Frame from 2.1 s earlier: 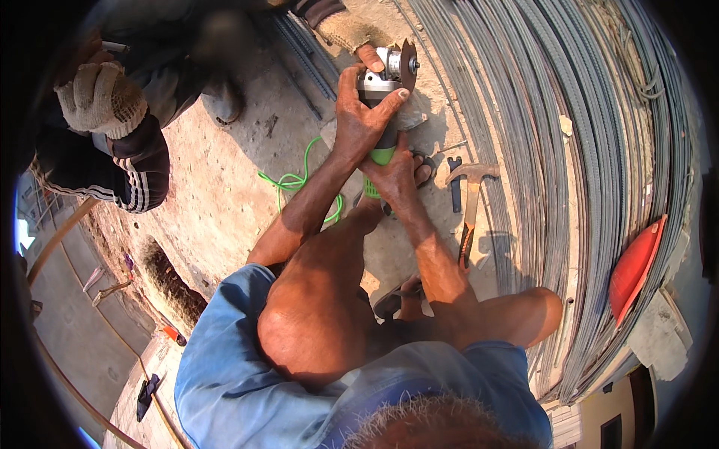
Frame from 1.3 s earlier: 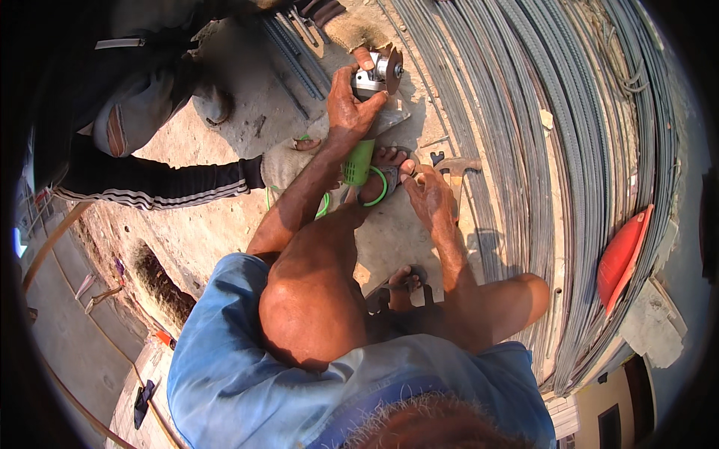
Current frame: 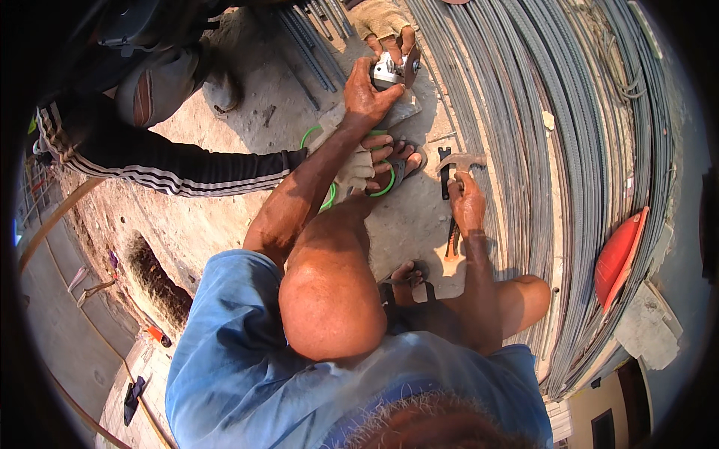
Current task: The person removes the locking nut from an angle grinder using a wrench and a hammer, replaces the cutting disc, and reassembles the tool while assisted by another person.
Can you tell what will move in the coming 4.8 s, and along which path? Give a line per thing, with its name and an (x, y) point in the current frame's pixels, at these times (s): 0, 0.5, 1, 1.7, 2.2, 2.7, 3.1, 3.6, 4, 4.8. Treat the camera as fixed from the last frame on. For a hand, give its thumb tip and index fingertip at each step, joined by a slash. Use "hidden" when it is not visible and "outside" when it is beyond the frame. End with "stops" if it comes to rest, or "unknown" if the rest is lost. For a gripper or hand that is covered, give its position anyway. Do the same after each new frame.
claw hammer with orange and black handle: (458, 199) (461, 203) (461, 208) (495, 168) stops
long steel nail: (443, 136) (443, 136) (443, 136) (439, 136) (457, 91) (419, 45) (412, 40) (410, 41) (415, 42) (392, 147)
left hand: (403, 87)/(379, 63) (398, 83)/(376, 61) (396, 84)/(376, 60) (399, 84)/(377, 59) (395, 85)/(377, 61) (385, 84)/(371, 61) (380, 84)/(369, 59) (384, 85)/(367, 60) (392, 88)/(369, 60) (403, 92)/(379, 58)
right hand: (452, 182)/(458, 173) (459, 166)/(470, 159) (461, 178)/(473, 173) (445, 133)/(451, 138) (455, 89)/(452, 90) (422, 40)/(420, 46) (413, 35)/(409, 40) (411, 36)/(409, 44) (418, 39)/(415, 45) (374, 145)/(378, 142)

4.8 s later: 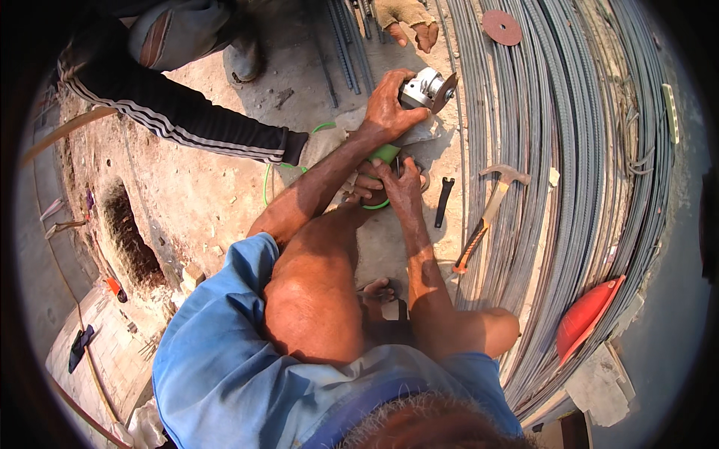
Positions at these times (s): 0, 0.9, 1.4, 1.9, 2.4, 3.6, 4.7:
green and black angle grinder: (402, 128) (401, 126) (400, 126) (391, 114) (398, 116) stops
claw hammer with orange and black handle: (489, 213) (489, 213) (489, 213) (489, 213) (489, 213) (489, 213) (525, 210)
long steel nail: (398, 165) (398, 160) hidden hidden hidden (468, 161) (449, 73)
left hand: (424, 114)/(411, 75) (425, 113)/(409, 78) (424, 113)/(407, 77) (423, 105)/(406, 68) (423, 105)/(404, 67) (478, 176)/(476, 164) (466, 81)/(457, 73)
right hand: (380, 159)/(384, 156) (371, 153)/(378, 147) (370, 153)/(375, 152) (446, 170)/(447, 171) (534, 246)/(525, 240) (488, 162)/(483, 164) (529, 188)/(527, 175)

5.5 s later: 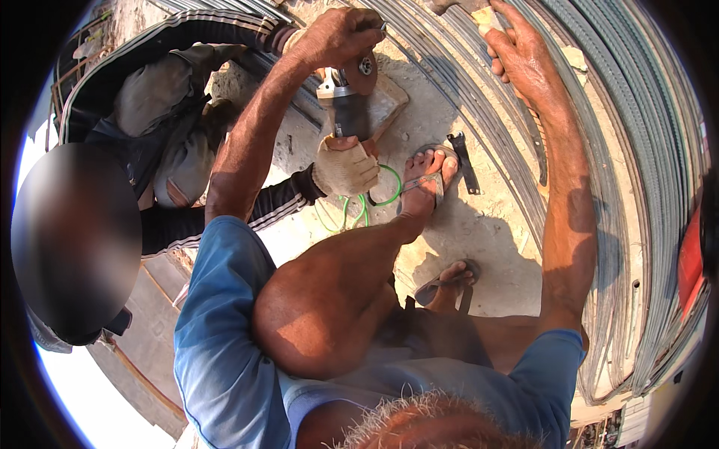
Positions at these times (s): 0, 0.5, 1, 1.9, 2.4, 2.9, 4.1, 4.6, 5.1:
claw hammer with orange and black handle: (519, 76) (518, 65) (527, 70) (520, 79) (518, 62) (468, 42) (510, 102) (483, 108) (447, 107)
long steel nail: (376, 36) (374, 34) (379, 36) (390, 42) hidden hidden (363, 49) (364, 53) (365, 58)
left hand: (379, 35)/(374, 30) (383, 41)/(378, 25) (377, 36)/(370, 36) (385, 43)/(373, 44) (395, 37)/(382, 40) (375, 38)/(365, 39) (379, 51)/(375, 43) (365, 62)/(361, 54) (371, 65)/(372, 56)
right hand: (493, 37)/(492, 8) (487, 17)/outside outside outside (501, 2)/outside (459, 22)/outside (490, 54)/(498, 28) (466, 78)/(456, 46) (403, 105)/(404, 68)

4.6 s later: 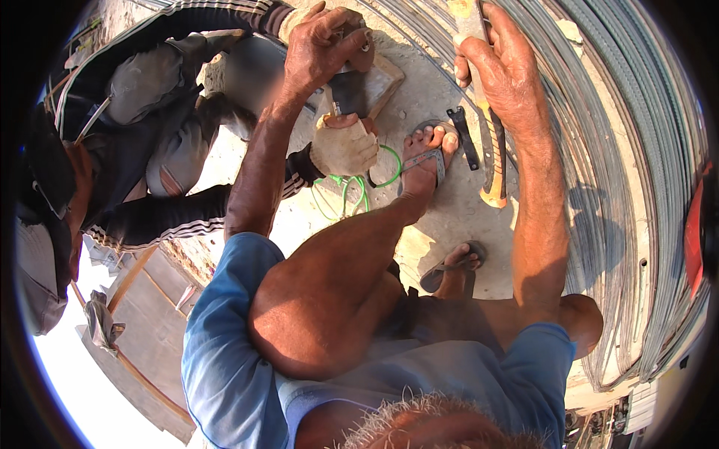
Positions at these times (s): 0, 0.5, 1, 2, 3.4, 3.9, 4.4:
claw hammer with orange and black handle: (482, 84) (440, 89) (451, 93) (449, 95) (460, 99) (454, 101) (479, 97)
left hand: (362, 37)/(357, 30) (368, 39)/(369, 30) (369, 47)/(366, 36) (362, 45)/(364, 35) (368, 39)/(365, 36) (372, 46)/(360, 45) (367, 40)/(365, 35)
right hand: (466, 43)/(454, 14) (404, 69)/(403, 34) (406, 68)/(406, 25) (409, 75)/(410, 36) (430, 79)/(438, 36) (421, 83)/(431, 28) (419, 82)/(435, 27)

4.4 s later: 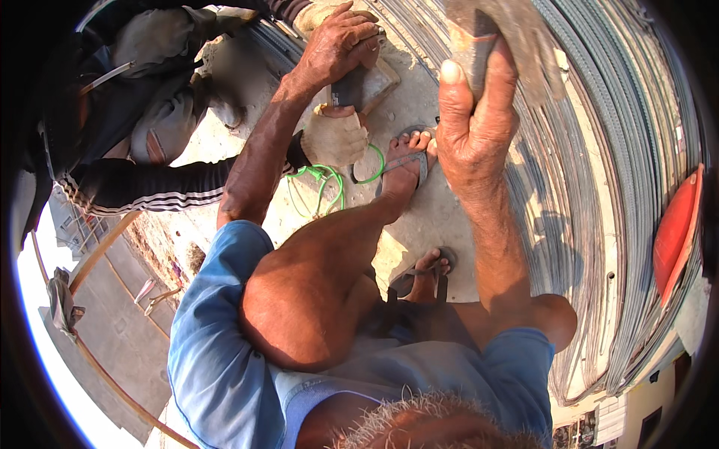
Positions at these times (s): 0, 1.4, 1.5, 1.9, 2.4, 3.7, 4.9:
claw hammer with orange and black handle: (476, 95) (452, 95) (499, 126) (458, 94) (462, 105) (449, 102) (448, 105)
long steel nail: (379, 36) (373, 35) (374, 33) (360, 23) (373, 37) (369, 33) (352, 36)
left hand: (372, 41)/(371, 36) (366, 45)/(368, 35) (373, 45)/(376, 32) (364, 34)/(364, 23) (370, 46)/(376, 31) stops
right hand: (426, 76)/(448, 33) (423, 81)/(441, 37) (443, 90)/(475, 43) (437, 77)/(449, 47) (442, 90)/(454, 60) (420, 94)/(430, 58) (421, 93)/(434, 63)

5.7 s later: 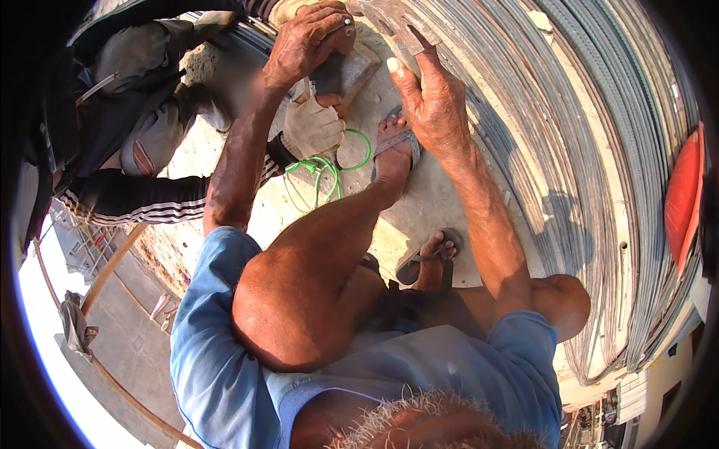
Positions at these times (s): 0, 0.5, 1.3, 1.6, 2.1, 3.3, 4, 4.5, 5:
claw hammer with orange and black handle: (425, 88) (415, 90) (421, 92) (444, 91) (442, 83) (446, 58) (446, 58) (446, 58) (493, 79)
long steel nail: (345, 25) (346, 26) (347, 29) (347, 27) (319, 16) (306, 56) (312, 57) (332, 28) outside
left hand: (345, 36)/(354, 21) (343, 38)/(346, 21) (345, 37)/(352, 20) (345, 39)/(351, 22) (337, 19)/(340, 8) (309, 55)/(302, 58) (324, 54)/(308, 54) (320, 51)/(309, 52) outside
right hand: (391, 70)/(399, 39) (390, 75)/(397, 39) (390, 77)/(396, 43) (398, 64)/(414, 21) (416, 66)/(430, 43) (358, 34)/(366, 41) (359, 33)/(373, 40) (362, 34)/(370, 32) (480, 92)/(495, 75)

